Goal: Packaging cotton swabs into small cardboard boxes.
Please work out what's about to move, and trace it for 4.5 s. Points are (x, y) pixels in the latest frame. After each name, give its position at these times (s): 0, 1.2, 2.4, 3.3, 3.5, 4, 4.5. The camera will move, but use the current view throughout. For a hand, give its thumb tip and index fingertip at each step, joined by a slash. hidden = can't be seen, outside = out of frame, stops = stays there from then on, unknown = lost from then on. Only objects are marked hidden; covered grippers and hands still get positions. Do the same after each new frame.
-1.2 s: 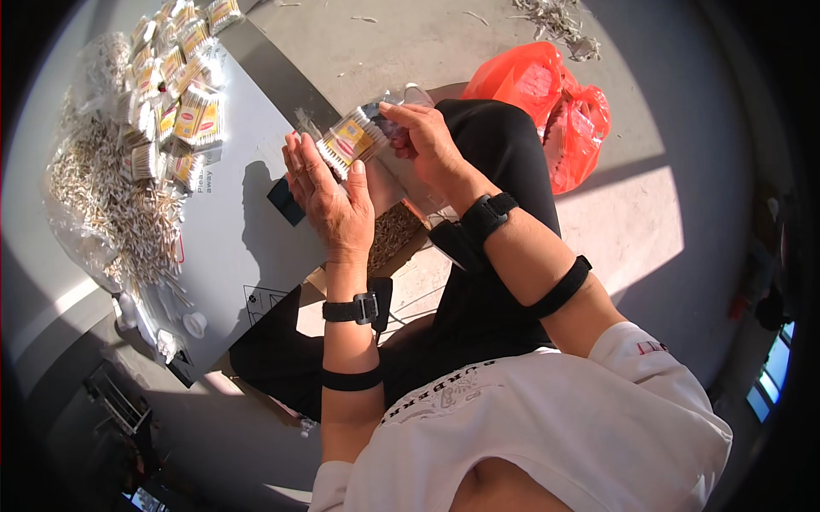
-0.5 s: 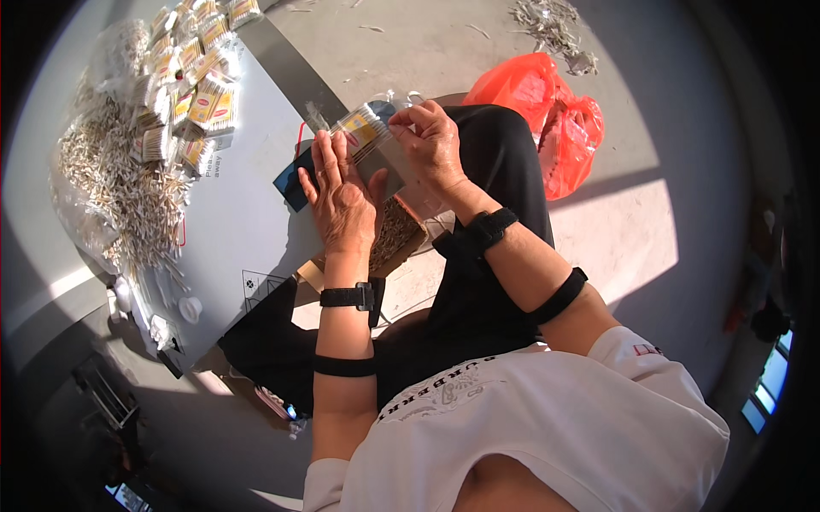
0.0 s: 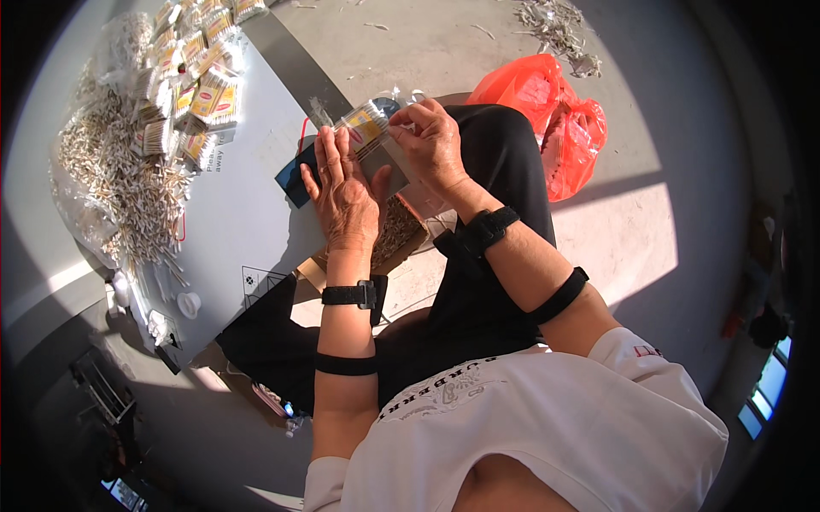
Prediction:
left hand: (386, 164)/(342, 127) (357, 181)/(332, 160) (343, 161)/(336, 164) (337, 168)/(336, 166) (338, 166)/(334, 165) (342, 164)/(336, 169) (327, 172)/(322, 175)

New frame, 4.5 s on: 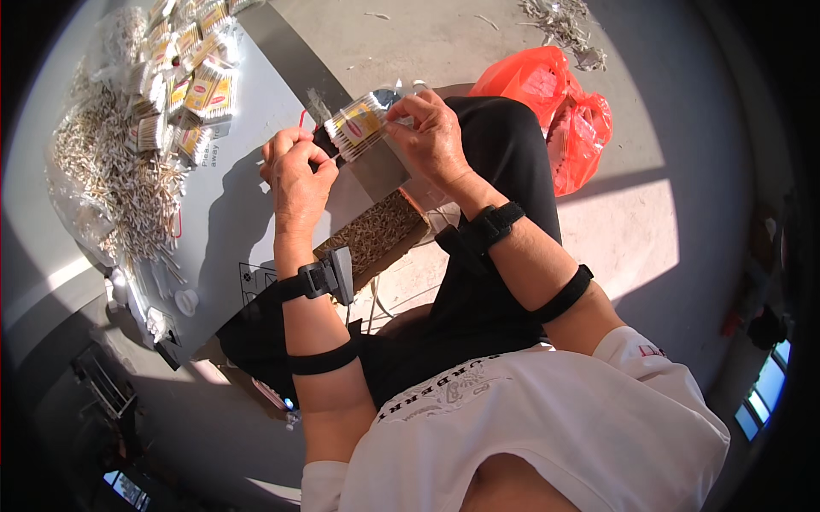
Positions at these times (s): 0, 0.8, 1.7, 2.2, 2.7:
single cotton swab: (284, 177) (319, 194) hidden hidden hidden
left hand: (326, 166)/(321, 169) (305, 221)/(298, 224) (189, 187)/(185, 188) (165, 183)/(164, 184) (229, 212)/(234, 211)
right hand: (389, 130)/(392, 121) (344, 174)/(345, 172) (353, 261)/(351, 253) (354, 267)/(354, 264) (329, 217)/(325, 192)

